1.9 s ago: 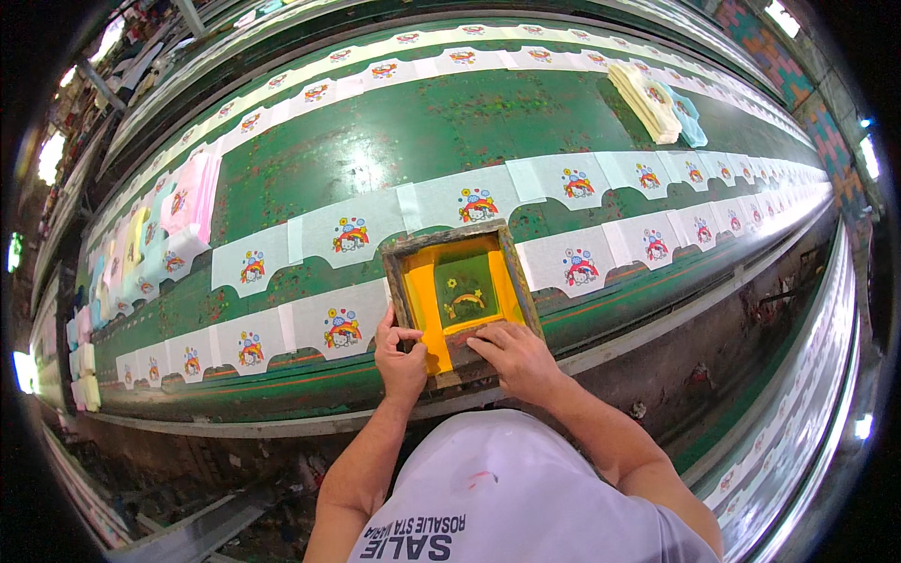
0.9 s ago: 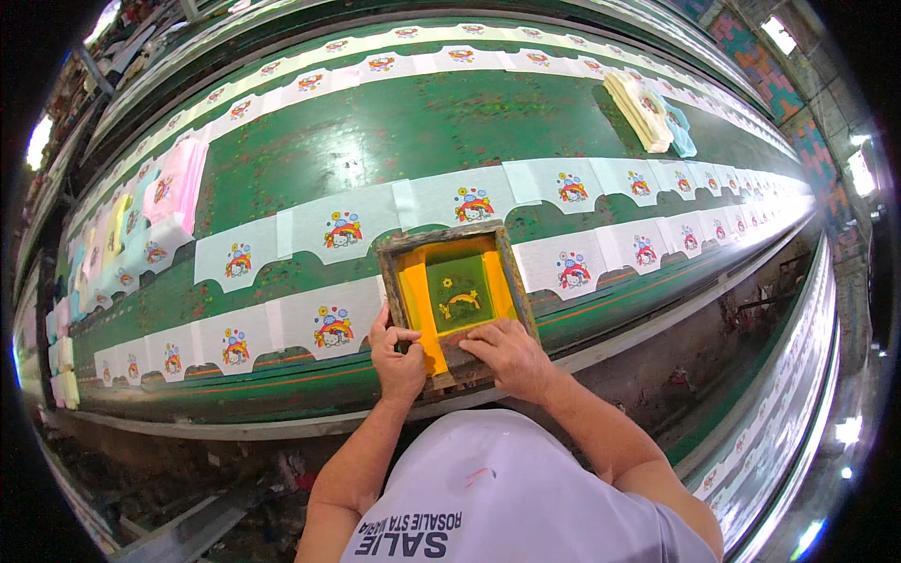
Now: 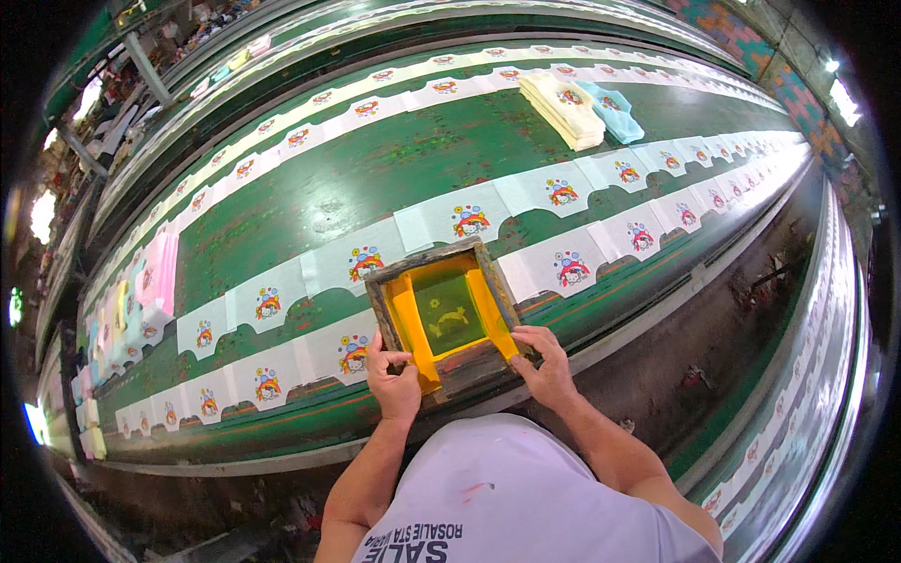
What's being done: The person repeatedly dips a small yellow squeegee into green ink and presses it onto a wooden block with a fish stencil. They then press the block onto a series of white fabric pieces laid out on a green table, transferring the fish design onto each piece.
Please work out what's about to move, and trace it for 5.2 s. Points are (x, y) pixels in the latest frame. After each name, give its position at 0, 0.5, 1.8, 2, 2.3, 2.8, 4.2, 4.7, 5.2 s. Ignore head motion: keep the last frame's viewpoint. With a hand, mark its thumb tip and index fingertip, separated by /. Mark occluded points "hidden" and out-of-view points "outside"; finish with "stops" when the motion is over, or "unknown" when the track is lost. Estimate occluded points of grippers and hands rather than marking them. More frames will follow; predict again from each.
wooden screen printing frame: (445, 317) (464, 314) (472, 317) (472, 319) (472, 315) (470, 309) (556, 281) stops
small wooden squeegee: (469, 363) (486, 357) (461, 272) (467, 289) (487, 347) (493, 355) (580, 316) (580, 303) (548, 240)
left hand: (406, 363)/(403, 358) (424, 359)/(421, 355) (434, 361)/(436, 359) (435, 362)/(437, 360) (436, 360)/(437, 357) (431, 357)/(431, 352) (526, 324)/(525, 321) (528, 320)/(528, 319) (532, 319)/(534, 318)
right hand: (514, 359)/(515, 337) (514, 386)/(503, 366) (474, 291)/(451, 271) (482, 300)/(458, 285) (503, 358)/(480, 345) (529, 358)/(527, 332) (600, 325)/(584, 311) (597, 311)/(582, 296) (568, 251)/(549, 235)

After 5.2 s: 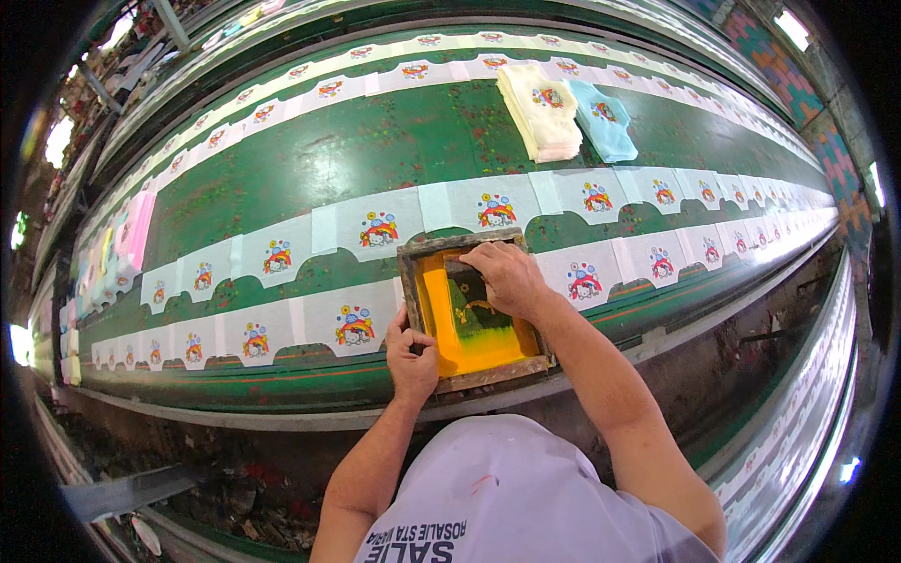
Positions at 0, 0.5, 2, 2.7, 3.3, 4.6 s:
wooden screen printing frame: (474, 311) (474, 309) (574, 286) (562, 286) (569, 287) (613, 271)
small wooden squeegee: (473, 262) (487, 352) (527, 334) (539, 339) (535, 254) (564, 325)
left hand: (430, 345)/(431, 346) (430, 346)/(430, 345) (516, 322)/(516, 318) (522, 323)/(523, 321) (530, 322)/(533, 323) (565, 309)/(570, 305)
right hand: (486, 282)/(465, 260) (496, 366)/(475, 346) (611, 354)/(610, 335) (605, 344)/(591, 327) (585, 263)/(571, 245) (644, 337)/(638, 321)

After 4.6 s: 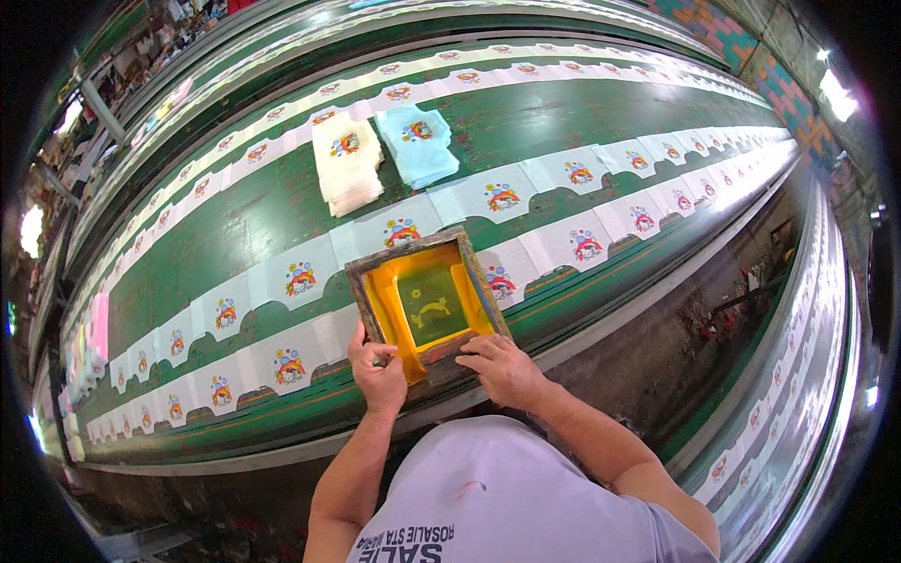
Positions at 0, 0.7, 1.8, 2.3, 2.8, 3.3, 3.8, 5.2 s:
wooden screen printing frame: (429, 308) (487, 288) (488, 294) (492, 293) (491, 293) (506, 279) (567, 251) (570, 257)
small wooden squeegee: (450, 359) (476, 340) (482, 284) (487, 280) (508, 344) (522, 327) (522, 327) (547, 323)
left hand: (391, 356)/(391, 352) (443, 335)/(439, 330) (456, 333)/(456, 332) (461, 331)/(462, 331) (457, 333)/(458, 332) (467, 324)/(470, 319) (529, 298)/(530, 294) (540, 289)/(539, 285)
right hand: (481, 374)/(461, 360) (541, 335)/(526, 323) (505, 287)/(484, 272) (506, 278)/(486, 268) (531, 348)/(510, 331) (568, 318)/(569, 294) (622, 288)/(622, 267) (617, 295)/(601, 280)

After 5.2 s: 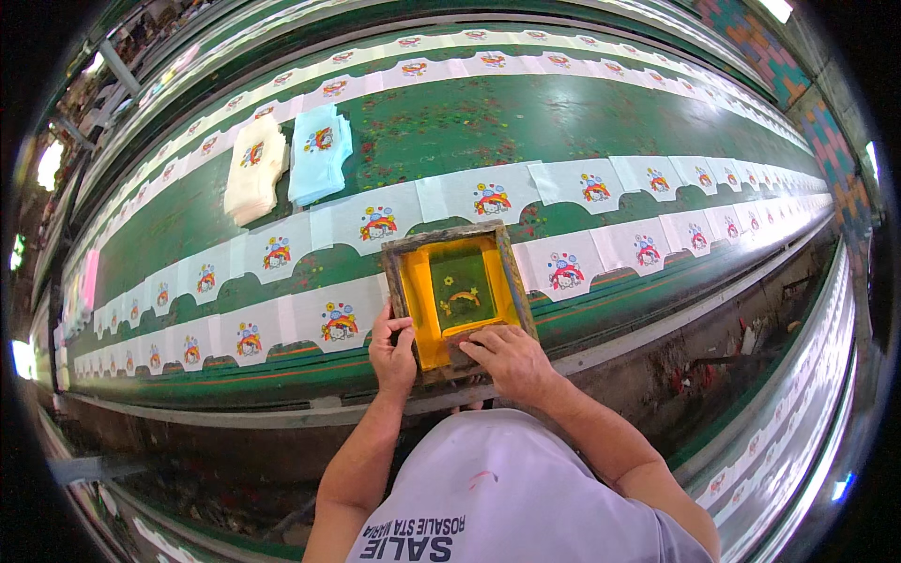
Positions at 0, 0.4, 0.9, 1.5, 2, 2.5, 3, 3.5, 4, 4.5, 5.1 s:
wooden screen printing frame: (459, 300) (458, 300) (460, 301) (463, 299) (486, 285) (550, 273) (532, 277) (537, 276) (550, 277) (552, 278) (557, 272)
small wooden squeegee: (473, 346) (472, 309) (470, 281) (481, 345) (484, 334) (484, 334) (570, 319) (567, 319) (553, 249) (563, 282) (572, 318)
left hand: (410, 330)/(409, 326) (411, 329)/(412, 325) (413, 330)/(414, 327) (419, 334)/(414, 319) (440, 329)/(440, 321) (498, 316)/(495, 303) (490, 316)/(487, 306) (494, 316)/(493, 310) (509, 314)/(510, 311) (517, 313)/(520, 311) (511, 316)/(512, 308)
right hand: (485, 365)/(465, 345) (475, 325)/(454, 305) (471, 291)/(452, 278) (479, 375)/(463, 351) (547, 337)/(553, 313) (612, 323)/(615, 301) (584, 338)/(576, 318) (579, 332)/(564, 315) (566, 258)/(548, 242) (575, 293)/(560, 276) (594, 328)/(593, 305)

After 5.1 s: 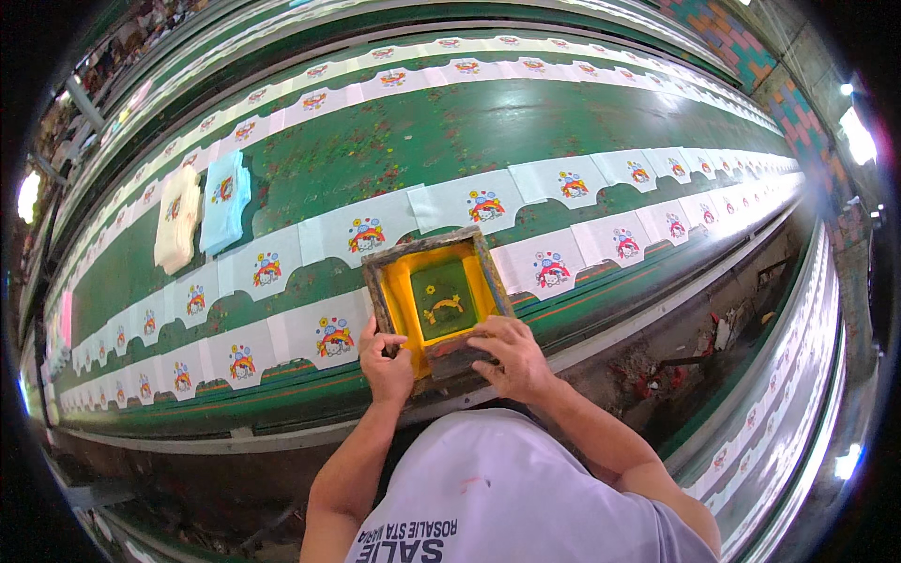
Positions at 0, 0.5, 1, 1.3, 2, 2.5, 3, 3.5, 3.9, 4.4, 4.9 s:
wooden screen printing frame: (441, 304) (506, 278) (540, 272) (521, 275) (528, 275) (540, 278) (542, 276) (549, 270) (602, 248) (595, 252) (604, 251)
small wooden squeegee: (456, 353) (525, 328) (564, 314) (557, 314) (556, 298) (540, 241) (565, 312) (572, 314) (572, 314) (624, 288) (628, 283)
left hand: (401, 349)/(400, 342) (461, 324)/(462, 321) (489, 315)/(486, 305) (486, 319)/(463, 290) (490, 317)/(489, 313) (504, 313)/(507, 312) (507, 314)/(508, 313) (506, 310)/(507, 304) (565, 286)/(567, 282) (567, 287)/(568, 283) (577, 287)/(578, 283)
right hand: (481, 363)/(475, 340) (564, 324)/(568, 303) (592, 326)/(593, 308) (572, 337)/(560, 318) (566, 310)/(549, 294) (550, 252)/(532, 237) (578, 324)/(561, 309) (605, 304)/(607, 284) (650, 286)/(652, 268) (649, 302)/(646, 285) (646, 288)/(634, 273)

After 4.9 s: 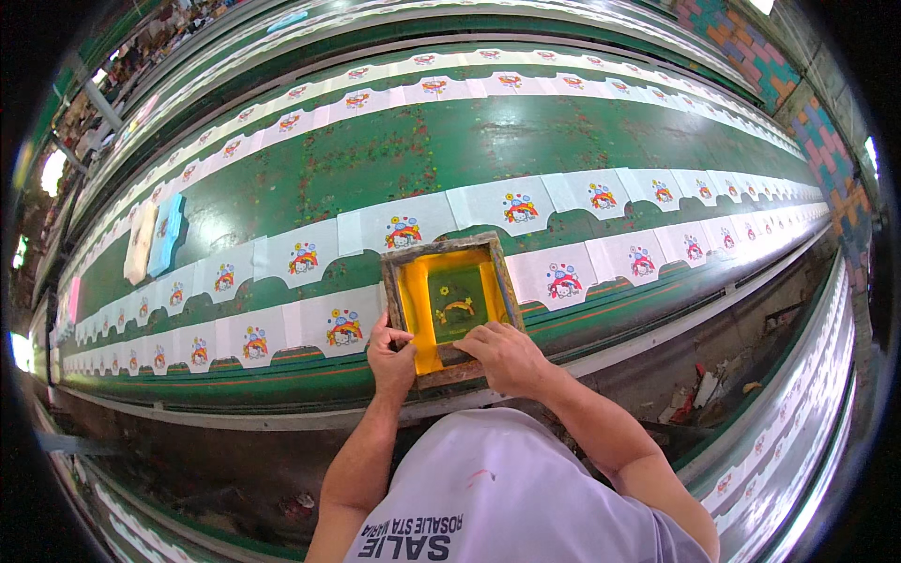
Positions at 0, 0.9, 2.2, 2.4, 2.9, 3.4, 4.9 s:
wooden screen printing frame: (455, 307) (456, 309) (463, 304) (500, 294) (549, 284) (542, 287) (551, 291)
small wooden squeegee: (467, 350) (459, 285) (483, 356) (483, 356) (483, 356) (573, 328) (556, 259)
left hand: (410, 345)/(406, 342) (417, 346)/(415, 343) (418, 342)/(418, 338) (452, 332)/(453, 330) (498, 325)/(497, 322) (501, 326)/(498, 318) (515, 329)/(514, 328)
right hand: (477, 363)/(457, 343) (472, 300)/(450, 283) (528, 354)/(532, 330) (559, 347)/(563, 325) (607, 335)/(610, 313) (587, 352)/(580, 333) (567, 272)/(548, 254)

